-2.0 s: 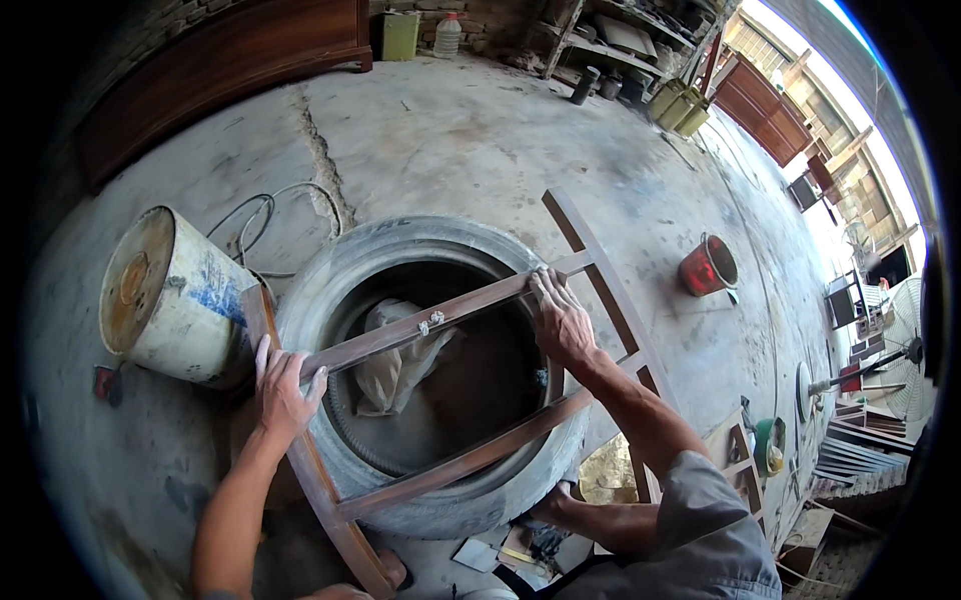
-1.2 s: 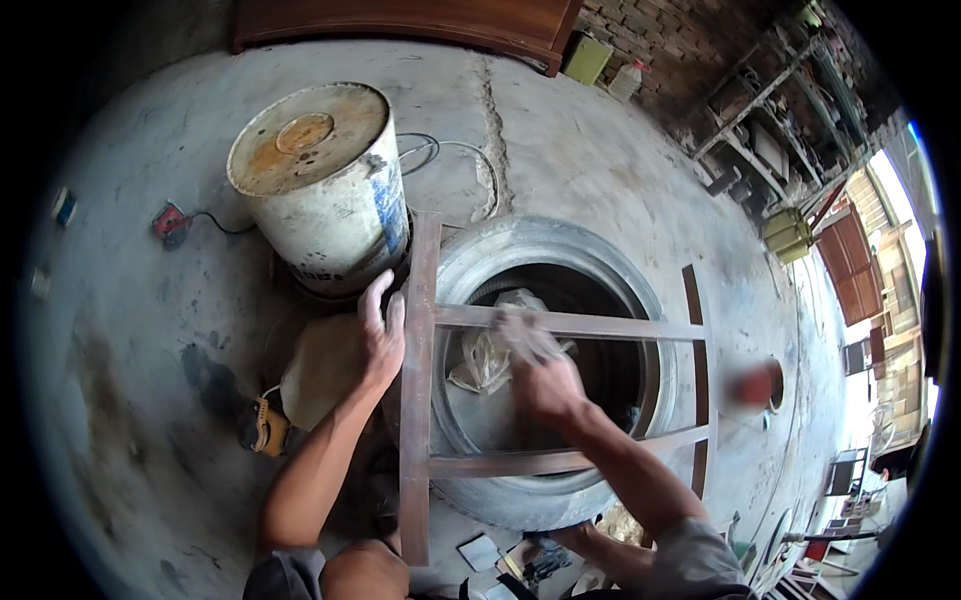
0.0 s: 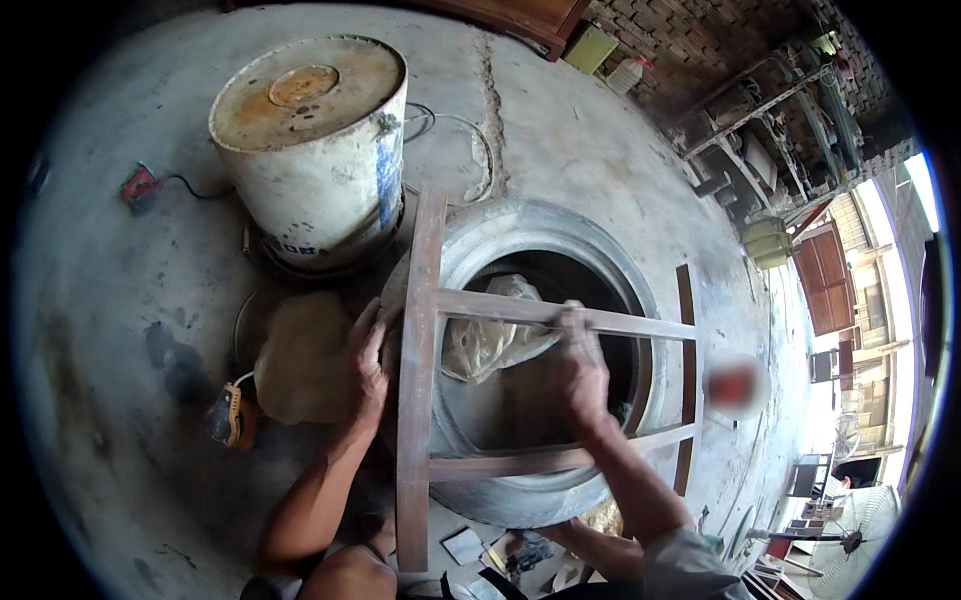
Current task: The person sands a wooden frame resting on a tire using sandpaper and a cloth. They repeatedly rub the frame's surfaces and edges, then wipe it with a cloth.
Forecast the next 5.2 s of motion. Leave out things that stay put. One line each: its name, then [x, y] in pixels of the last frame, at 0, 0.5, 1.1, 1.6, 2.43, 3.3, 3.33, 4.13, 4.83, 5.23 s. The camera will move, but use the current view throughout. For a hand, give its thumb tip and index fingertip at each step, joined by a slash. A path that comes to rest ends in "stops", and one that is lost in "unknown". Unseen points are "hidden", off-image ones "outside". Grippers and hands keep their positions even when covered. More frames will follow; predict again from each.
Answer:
worn grey sandpaper: [571, 313] [426, 213] [412, 248] [409, 498] [407, 520] [670, 443] [674, 439] [665, 440] [699, 439] [556, 530]
left hand: [397, 334]/[395, 309] [399, 338]/[398, 311] [398, 340]/[396, 312] [408, 329]/[403, 303] [406, 317]/[398, 301] [386, 319]/[380, 279] [389, 319]/[382, 277] [358, 336]/[352, 284] [377, 327]/[375, 293] [346, 309]/[345, 278]
right hand: [547, 352]/[554, 316] [434, 261]/[420, 225] [431, 271]/[419, 240] [457, 509]/[421, 492] [436, 562]/[410, 533] [655, 452]/[661, 430] [667, 447]/[673, 427] [661, 450]/[663, 429] [684, 452]/[683, 442] [547, 545]/[548, 516]

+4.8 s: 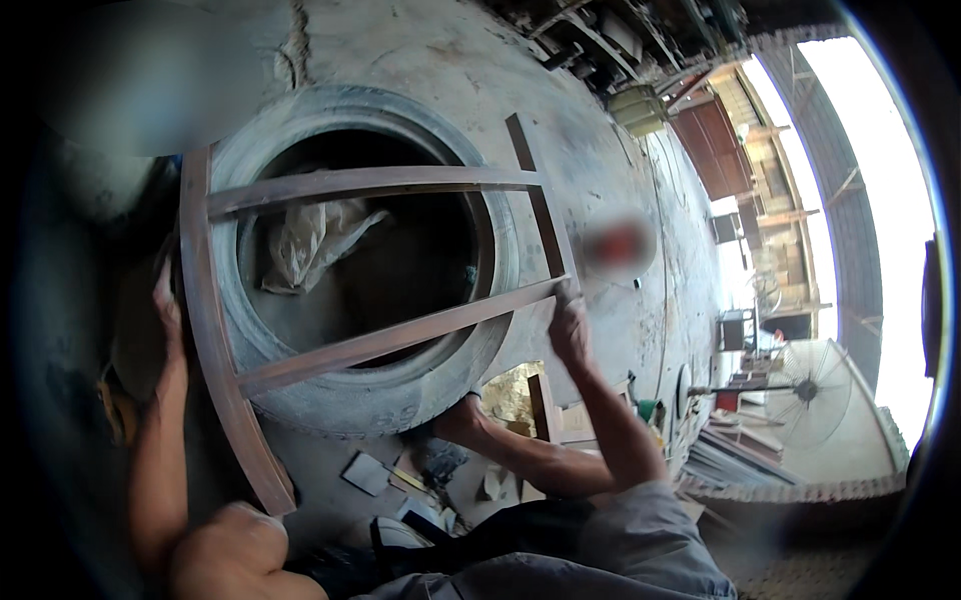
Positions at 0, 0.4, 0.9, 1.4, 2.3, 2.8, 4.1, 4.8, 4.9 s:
worn grey sandpaper: [566, 289] [411, 428] [356, 468] [376, 495] stops
red and grey sanding pad: [366, 474] [366, 474] [366, 474] [383, 458] [511, 288] [463, 295] [314, 362] [600, 305] [619, 325]
left hand: [183, 273]/[176, 241] [153, 268]/[147, 239] [174, 262]/[164, 233] [157, 262]/[154, 240] [174, 247]/[137, 213] [186, 242]/[151, 211] [203, 246]/[161, 214] [190, 243]/[158, 209] [182, 243]/[151, 209]
right hand: [557, 308]/[553, 298] [422, 449]/[403, 414] [354, 481]/[361, 453] [386, 465]/[389, 464] [485, 306]/[496, 280] [463, 329]/[462, 296] [333, 400]/[310, 357] [578, 317]/[589, 297] [595, 339]/[606, 319]

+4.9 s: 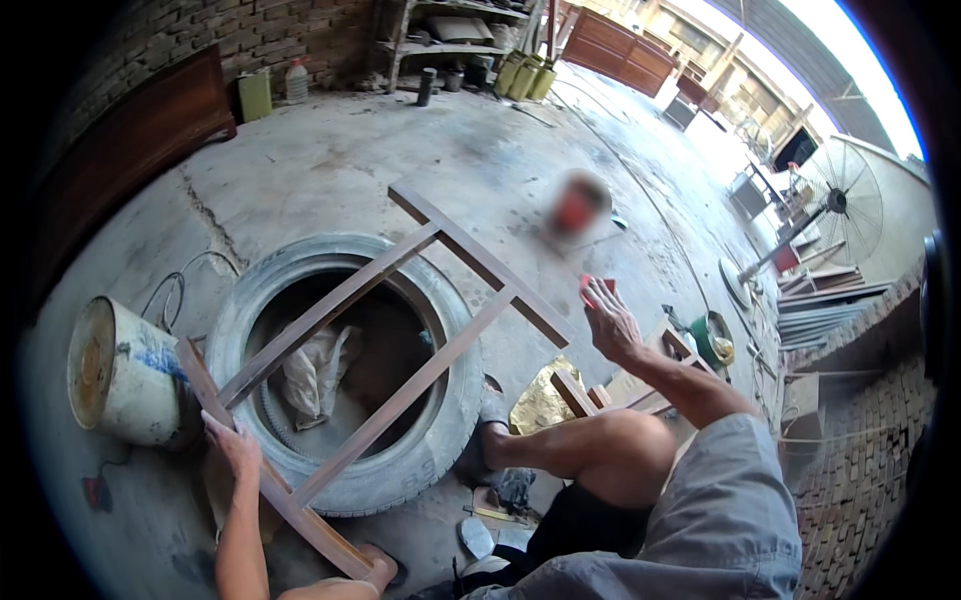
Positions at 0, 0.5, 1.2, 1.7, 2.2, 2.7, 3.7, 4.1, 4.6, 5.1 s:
red and grey sanding pad: [598, 289] [570, 331] [595, 354] [522, 277] [510, 268] [475, 236] [424, 191] [417, 186] [467, 224] [383, 280]
left hand: [235, 420]/[200, 410] [230, 425]/[198, 415] [230, 422]/[199, 412] [237, 430]/[203, 417] [238, 438]/[204, 422] [240, 441]/[204, 426] unknown
right hand: [589, 313]/[589, 289] [556, 348]/[563, 325] [585, 370]/[587, 345] [516, 298]/[513, 274] [507, 295]/[498, 269] [473, 260]/[465, 233] [418, 208]/[414, 192] [407, 198]/[404, 186] [465, 248]/[451, 225] [394, 305]/[378, 273]

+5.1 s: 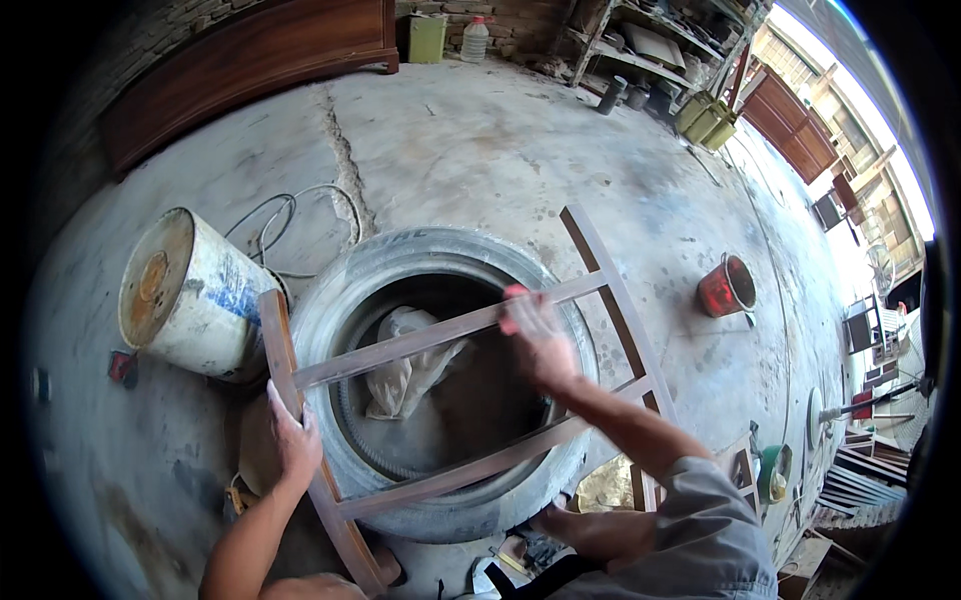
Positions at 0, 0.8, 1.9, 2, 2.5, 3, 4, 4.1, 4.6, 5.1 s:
red and grey sanding pad: [520, 307] [479, 318] [284, 348] [285, 328] [338, 445] [360, 481] [513, 580] stops
dark grey cloth: [542, 549] [542, 549] [542, 549] [542, 549] [542, 549] [542, 549] [547, 538] [543, 542] [526, 562] [506, 569]
left hand: [305, 409]/[268, 380] [324, 400]/[280, 373] [300, 419]/[296, 402] [305, 417]/[299, 401] [312, 427]/[304, 403] [315, 419]/[305, 401] [285, 408]/[279, 392] [275, 408]/[267, 389] [331, 460]/[311, 462] [342, 508]/[341, 512]
right hand: [521, 339]/[519, 299] [465, 350]/[450, 326] [296, 368]/[279, 357] [297, 351]/[276, 340] [380, 472]/[341, 461] [400, 524]/[363, 515] [543, 520]/[548, 510] [531, 496]/[527, 484] [525, 556]/[537, 544] [502, 555]/[498, 544]

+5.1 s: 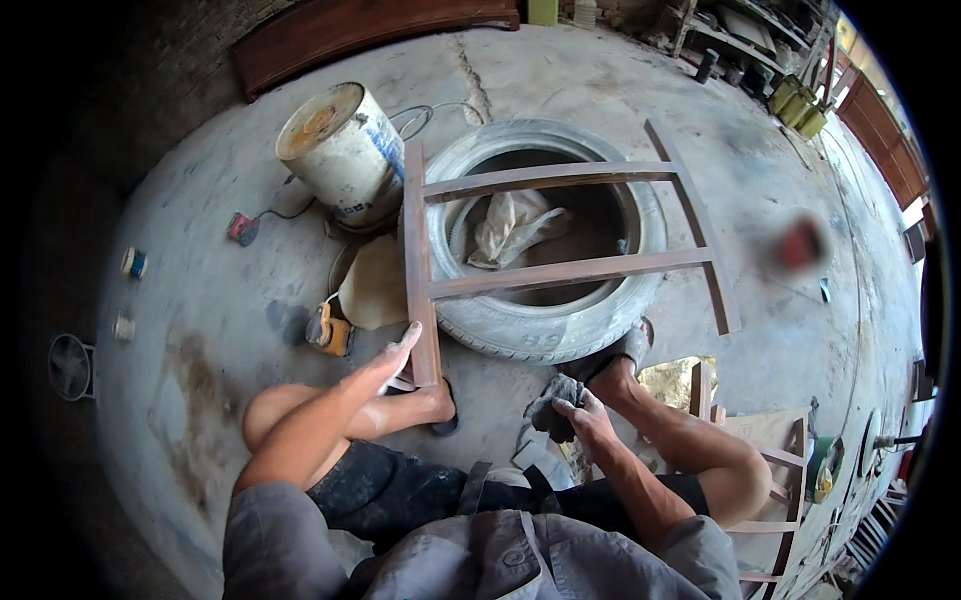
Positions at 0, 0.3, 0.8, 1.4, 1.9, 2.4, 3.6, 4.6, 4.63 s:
dark grey cloth: [554, 408] [637, 334] [668, 272] [695, 265] [607, 276] [595, 275] [469, 294] [724, 286] [727, 280]
left hand: [419, 324]/[414, 348] [406, 240]/[387, 231] [427, 253]/[400, 226] [423, 252]/[395, 226] [419, 251]/[396, 223] [435, 256]/[403, 231] [432, 258]/[404, 238] [419, 259]/[392, 237] [420, 260]/[394, 237]
right hand: [553, 401]/[552, 392] [639, 330]/[647, 318] [669, 284]/[662, 259] [695, 281]/[689, 253] [615, 306]/[598, 270] [610, 307]/[589, 272] [475, 331]/[459, 298] [717, 299]/[719, 275] [719, 301]/[720, 277]

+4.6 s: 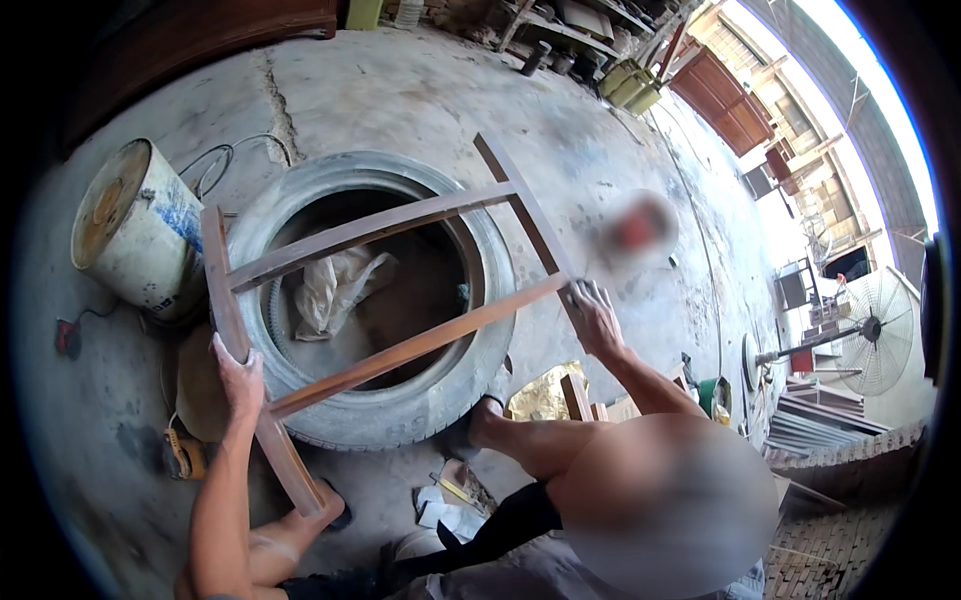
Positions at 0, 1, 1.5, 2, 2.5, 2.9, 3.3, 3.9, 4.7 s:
dark grey cloth: [580, 294] [602, 380] [573, 310] [585, 322] [569, 286] [543, 235] [512, 183] [479, 149] [510, 200]
left hand: [244, 354]/[210, 334] [233, 353]/[200, 333] [211, 307]/[179, 278] [216, 318]/[184, 279] [222, 321]/[188, 280] [223, 325]/[187, 281] stops
right hand: [574, 315]/[571, 291] [599, 379]/[602, 356] [570, 335]/[569, 306] [576, 331]/[573, 307] [559, 294]/[558, 273] [530, 239]/[529, 224] [504, 191]/[504, 175] [475, 156]/[477, 148] [510, 210]/[504, 191]

